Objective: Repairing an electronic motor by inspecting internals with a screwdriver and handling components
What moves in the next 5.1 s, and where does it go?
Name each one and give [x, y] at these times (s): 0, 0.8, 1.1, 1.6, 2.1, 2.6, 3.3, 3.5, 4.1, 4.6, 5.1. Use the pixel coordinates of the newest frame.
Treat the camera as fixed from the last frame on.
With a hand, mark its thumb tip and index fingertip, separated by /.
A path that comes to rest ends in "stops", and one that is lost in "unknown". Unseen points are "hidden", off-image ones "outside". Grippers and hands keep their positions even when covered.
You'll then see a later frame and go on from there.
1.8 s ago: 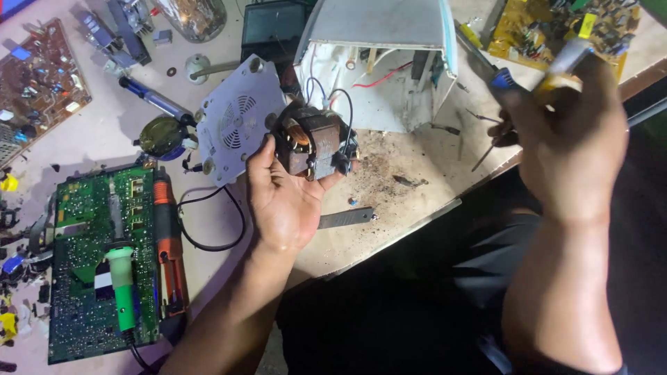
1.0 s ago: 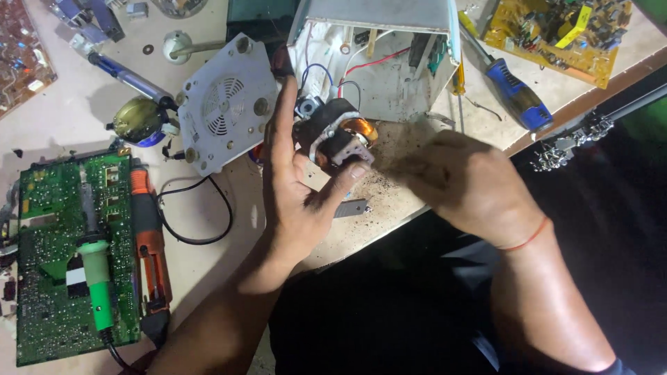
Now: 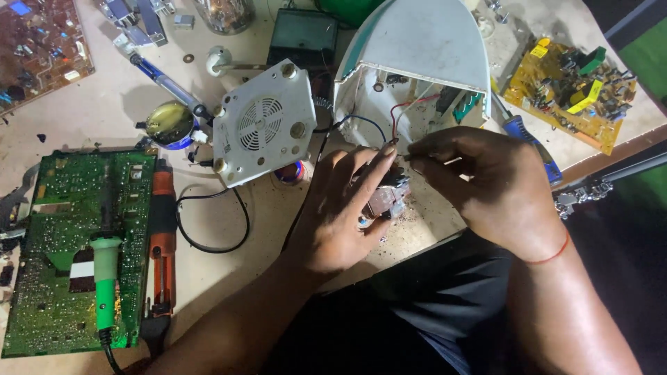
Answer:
right hand: [415, 166]/[412, 155] [397, 165]/[400, 166] [397, 168]/[399, 165] [397, 165]/[401, 173] [400, 166]/[395, 167] [390, 163]/[395, 172] [396, 168]/[391, 163] [400, 164]/[393, 156] [400, 168]/[392, 162] [395, 162]/[391, 159] [400, 165]/[389, 154]

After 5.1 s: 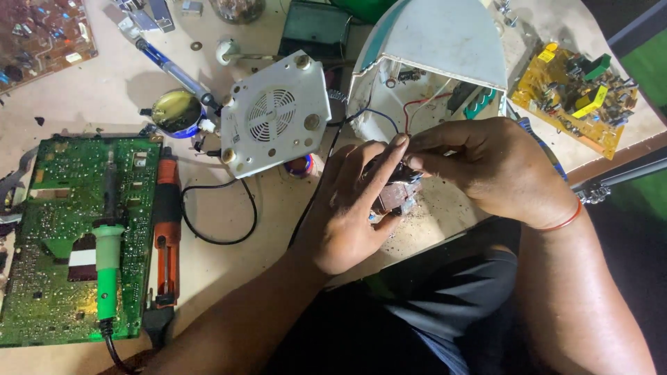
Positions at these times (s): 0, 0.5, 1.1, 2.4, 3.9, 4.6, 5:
left hand: [398, 209]/[401, 142] [400, 210]/[403, 140] [399, 209]/[403, 141] [400, 208]/[404, 141] [384, 190]/[388, 170] [377, 180]/[377, 166] [376, 176]/[379, 158]
right hand: [414, 160]/[403, 148] [412, 160]/[405, 151] [413, 159]/[408, 155] [409, 160]/[405, 151] [399, 163]/[393, 155] [399, 164]/[389, 150] [497, 142]/[504, 144]

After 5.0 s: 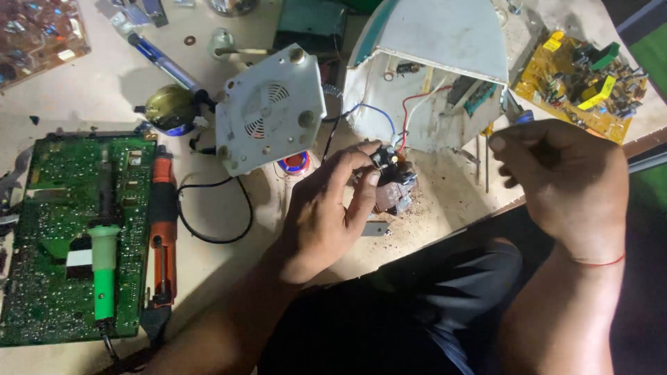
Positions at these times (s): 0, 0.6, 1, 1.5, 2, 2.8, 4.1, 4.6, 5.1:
yellow-handled screwdriver: [487, 141] [487, 141] [487, 141] [487, 141] [568, 169] [490, 152] [494, 162] [491, 161] [512, 171]
left hand: [371, 175]/[374, 157] [378, 175]/[370, 162] [379, 175]/[371, 164] [378, 176]/[370, 165] [376, 174]/[370, 163] [375, 170]/[388, 154] [392, 180]/[390, 155] [375, 167]/[395, 155] [370, 166]/[393, 156]
right hand: [497, 138]/[505, 140] [489, 162]/[494, 163] [478, 171]/[494, 160] [501, 181]/[497, 146] [516, 184]/[513, 174] [430, 161]/[440, 153] [422, 165]/[426, 161] [420, 168]/[426, 161] [443, 161]/[450, 156]

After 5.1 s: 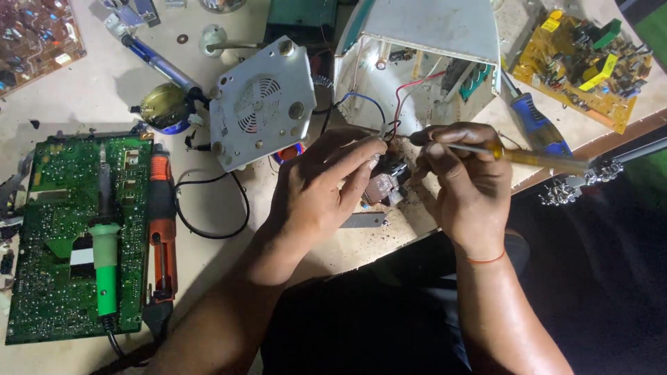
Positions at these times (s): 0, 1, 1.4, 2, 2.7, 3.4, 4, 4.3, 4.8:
yellow-handled screwdriver: [505, 155] [447, 214] [436, 217] [501, 166] [484, 147] [475, 136] [475, 129] [482, 131] [481, 130]
left hand: [361, 156]/[383, 145] [372, 163]/[378, 144] [366, 160]/[373, 148] [369, 164]/[379, 145] [366, 162]/[378, 150] [370, 159]/[383, 147] [372, 169]/[366, 160] [375, 166]/[360, 165] [368, 167]/[363, 158]
right hand: [436, 149]/[442, 143] [420, 171]/[405, 161] [410, 169]/[393, 164] [436, 162]/[431, 148] [420, 155]/[415, 146] [413, 148]/[407, 140] [413, 146]/[408, 137] stops

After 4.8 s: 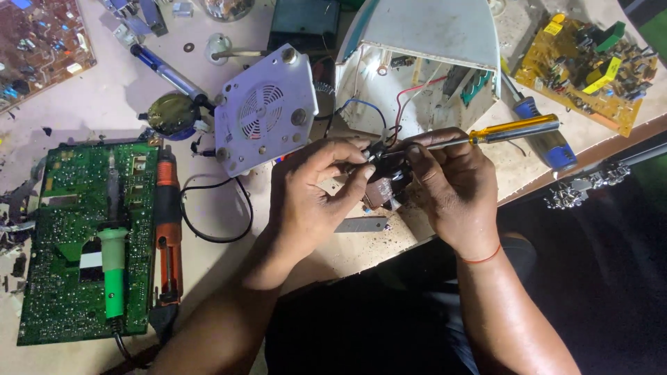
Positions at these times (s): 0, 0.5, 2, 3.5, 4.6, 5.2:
yellow-handled screwdriver: [479, 136] [478, 138] [480, 147] [468, 198] [465, 207] [458, 211]
right hand: [413, 149]/[411, 143] [412, 151]/[410, 147] [413, 151]/[412, 146] [399, 168]/[402, 159] [401, 172]/[397, 164] [398, 170]/[393, 166]

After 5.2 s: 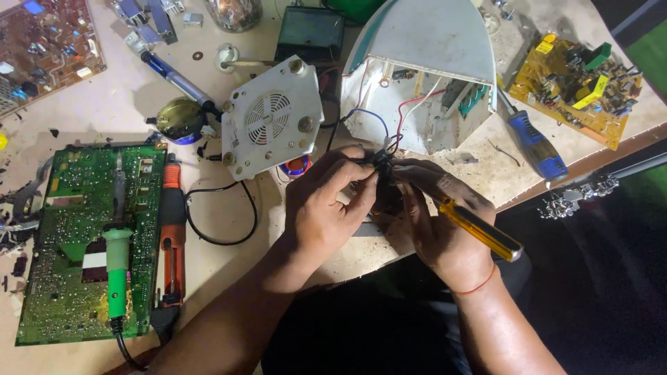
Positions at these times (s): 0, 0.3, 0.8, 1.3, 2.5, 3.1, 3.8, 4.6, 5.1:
electric motor with copper windings: [388, 187] [390, 188] [389, 185] [389, 185] [381, 182] [385, 185] [384, 177] stops
yellow-handled screwdriver: [456, 214] [460, 213] [480, 205] [441, 219] [465, 222] [469, 221] [477, 212] [450, 216] [454, 206]
left hand: [375, 174]/[371, 175] [379, 172]/[373, 175] [376, 174]/[372, 177] [379, 172]/[375, 174] [410, 237]/[374, 138] [399, 223]/[381, 138] [392, 183]/[371, 138] [340, 172]/[392, 182] [326, 170]/[404, 180]
right hand: [399, 174]/[395, 170] [405, 179]/[399, 174] [421, 171]/[422, 166] [407, 178]/[400, 172] [432, 201]/[437, 171] [438, 204]/[454, 176] [429, 197]/[443, 153] [395, 213]/[440, 153] [390, 211]/[428, 157]

